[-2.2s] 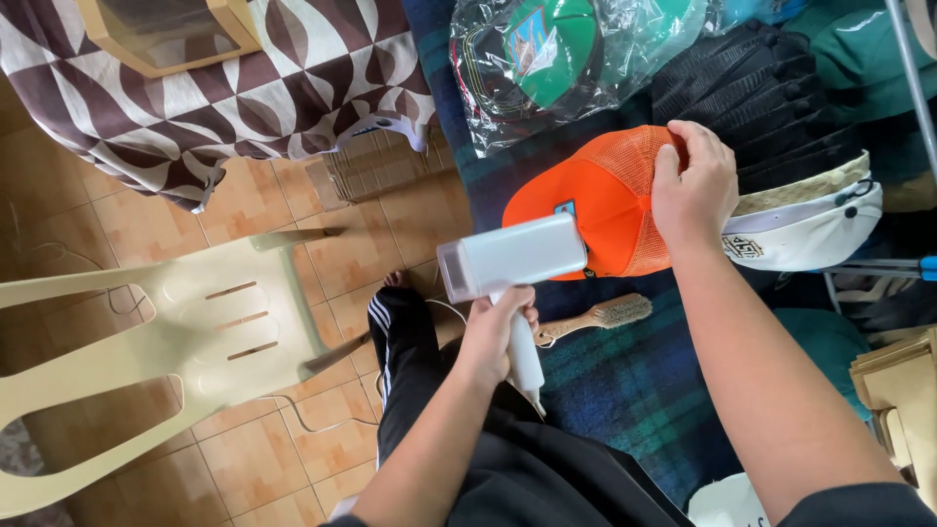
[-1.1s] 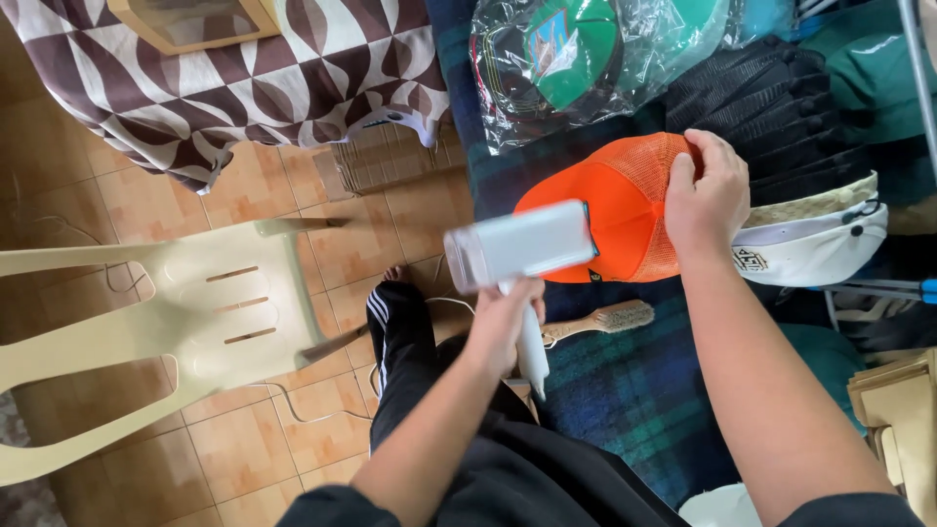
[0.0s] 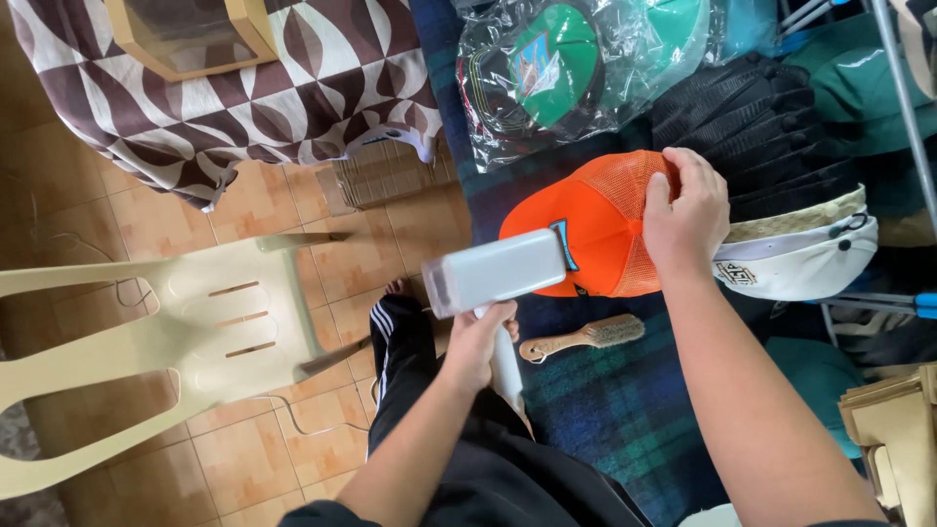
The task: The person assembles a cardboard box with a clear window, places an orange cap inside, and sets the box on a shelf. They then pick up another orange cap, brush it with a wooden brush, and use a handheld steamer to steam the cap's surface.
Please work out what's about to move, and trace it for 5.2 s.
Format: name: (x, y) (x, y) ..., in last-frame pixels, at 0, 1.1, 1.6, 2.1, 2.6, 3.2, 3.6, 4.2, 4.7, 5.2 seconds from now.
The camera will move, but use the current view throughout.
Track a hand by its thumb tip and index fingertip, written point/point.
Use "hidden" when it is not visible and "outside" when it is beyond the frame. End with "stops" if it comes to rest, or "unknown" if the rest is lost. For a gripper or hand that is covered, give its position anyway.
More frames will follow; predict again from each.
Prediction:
white handheld steamer: (495, 280) (517, 162) (506, 292) (557, 364) (639, 447) (660, 418) (664, 432) stops
orange mesh cap: (597, 224) (611, 221) (600, 220) (598, 222) (622, 229) (622, 229) (622, 229) (613, 227) (635, 219) (581, 231)
left hand: (517, 307)/(507, 309) (504, 182)/(497, 187) (515, 314)/(512, 307) (560, 400)/(548, 353) (621, 440)/(646, 442) (612, 430)/(655, 402) (486, 222)/(507, 201) (535, 183)/(545, 189) (626, 146)/(623, 166) (542, 159)/(543, 178)
right hand: (659, 181)/(663, 157) (672, 177)/(678, 153) (671, 175)/(674, 150) (665, 171)/(668, 149) (695, 380)/(714, 351) (667, 439)/(704, 421) (549, 326)/(600, 306) (535, 287)/(572, 284) (666, 283)/(660, 265) (598, 338)/(587, 337)

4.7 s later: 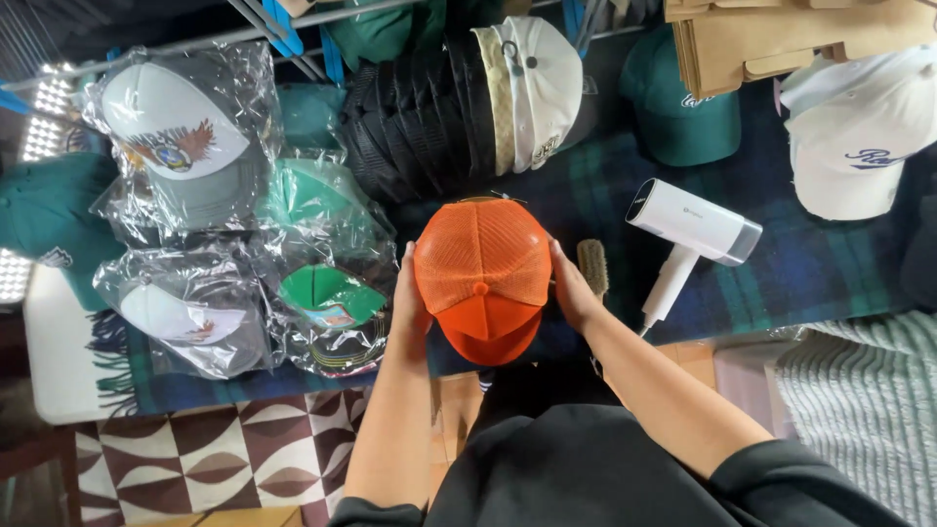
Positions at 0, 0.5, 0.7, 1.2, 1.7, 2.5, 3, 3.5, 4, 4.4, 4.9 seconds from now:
orange mesh cap: (483, 278) (488, 300) (482, 301) (500, 287) stops
wooden brush: (593, 278) (601, 298) (605, 299) (609, 272) (617, 223) (741, 237) (788, 249) (826, 216) (599, 273) (593, 276) (607, 281)
left hand: (414, 247)/(431, 238) (417, 315)/(433, 305) (423, 333)/(438, 320) (427, 309)/(449, 300) (419, 318)/(418, 310) (531, 325)/(540, 319) (631, 270)/(616, 235) (586, 388)/(587, 396) (440, 295)/(436, 273) (448, 303)/(436, 274) (434, 289)/(437, 272)
right hand: (548, 241)/(530, 227) (594, 279)/(592, 286) (593, 290)/(617, 284) (603, 293)/(621, 268) (607, 240)/(599, 218) (712, 261)/(726, 270) (788, 268)/(798, 227) (784, 228)/(766, 221) (588, 298)/(600, 266) (581, 315)/(611, 272) (614, 326)/(627, 291)

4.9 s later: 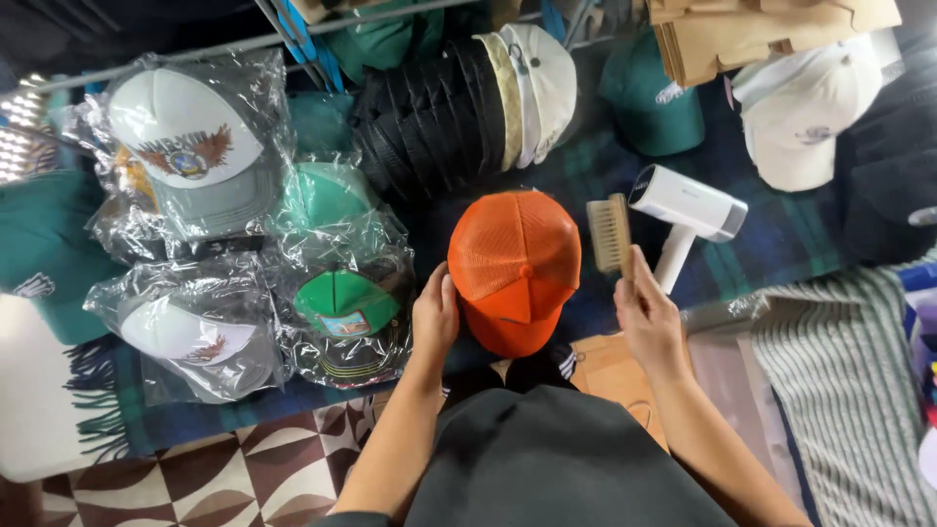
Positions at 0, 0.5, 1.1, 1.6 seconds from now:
wooden brush: (616, 249) (583, 242) (565, 230) (358, 260)
left hand: (448, 277)/(447, 262) (447, 320)/(439, 312) (368, 358)/(363, 367) (378, 357)/(374, 355)
right hand: (625, 290)/(635, 257) (600, 274)/(593, 249) (592, 253)/(580, 228) (384, 281)/(377, 265)

